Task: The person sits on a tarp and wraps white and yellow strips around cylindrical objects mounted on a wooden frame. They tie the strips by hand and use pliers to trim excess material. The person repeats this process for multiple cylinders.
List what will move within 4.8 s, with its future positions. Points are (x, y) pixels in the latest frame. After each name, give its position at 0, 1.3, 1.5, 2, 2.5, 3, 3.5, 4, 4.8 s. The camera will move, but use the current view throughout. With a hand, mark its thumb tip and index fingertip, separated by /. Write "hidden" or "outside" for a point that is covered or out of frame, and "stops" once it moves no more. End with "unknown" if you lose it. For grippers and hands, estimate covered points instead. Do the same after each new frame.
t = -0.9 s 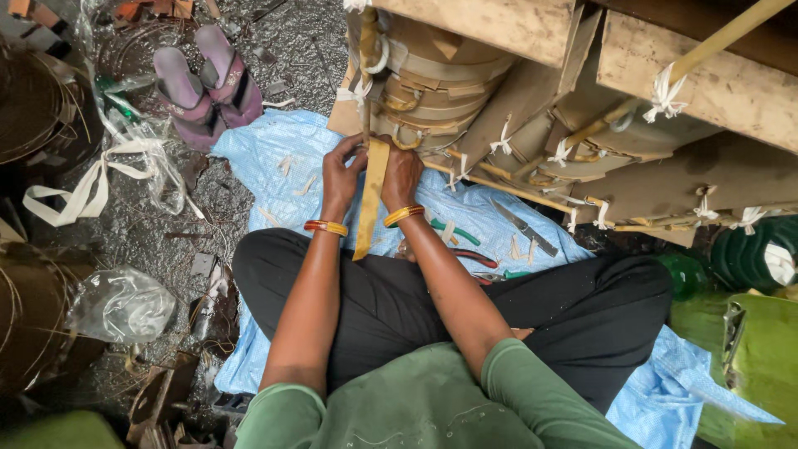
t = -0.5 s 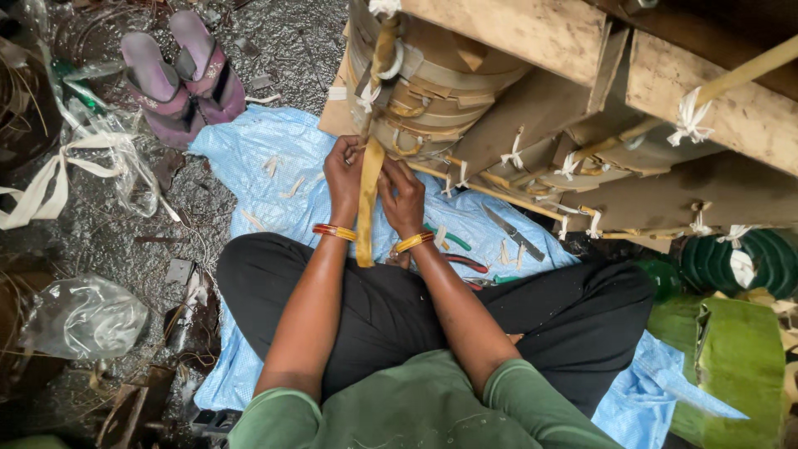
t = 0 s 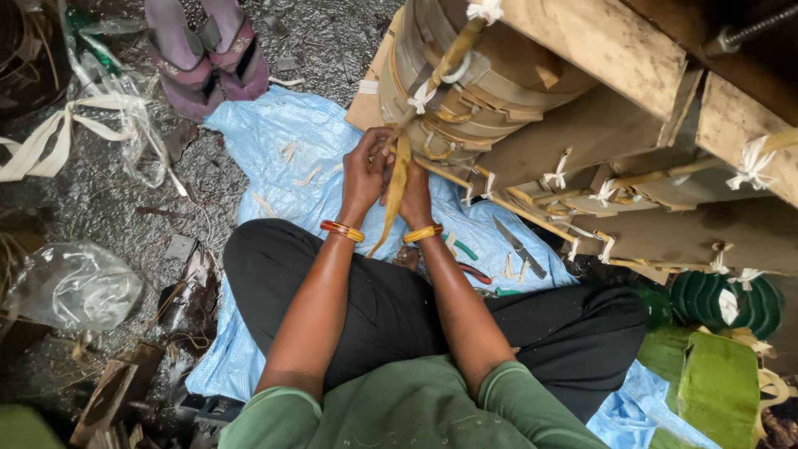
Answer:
yellow paper strip: (397, 187) (392, 178) (384, 187) (406, 168) (360, 135) (411, 178) (398, 175) (408, 157) (395, 150)
left hand: (392, 135)/(399, 119) (380, 135)/(381, 119) (385, 134)/(385, 120) (378, 137)/(387, 115) (352, 140)/(344, 136) (388, 154)/(382, 163) (392, 129)/(382, 119) (383, 128)/(391, 107) (400, 163)/(393, 161)
right hand: (380, 157)/(378, 150) (395, 129)/(380, 123) (412, 137)/(394, 127) (379, 134)/(365, 136) (372, 135)/(368, 126) (386, 133)/(374, 126) (396, 130)/(388, 131) (376, 123)/(367, 128) (374, 133)/(390, 109)

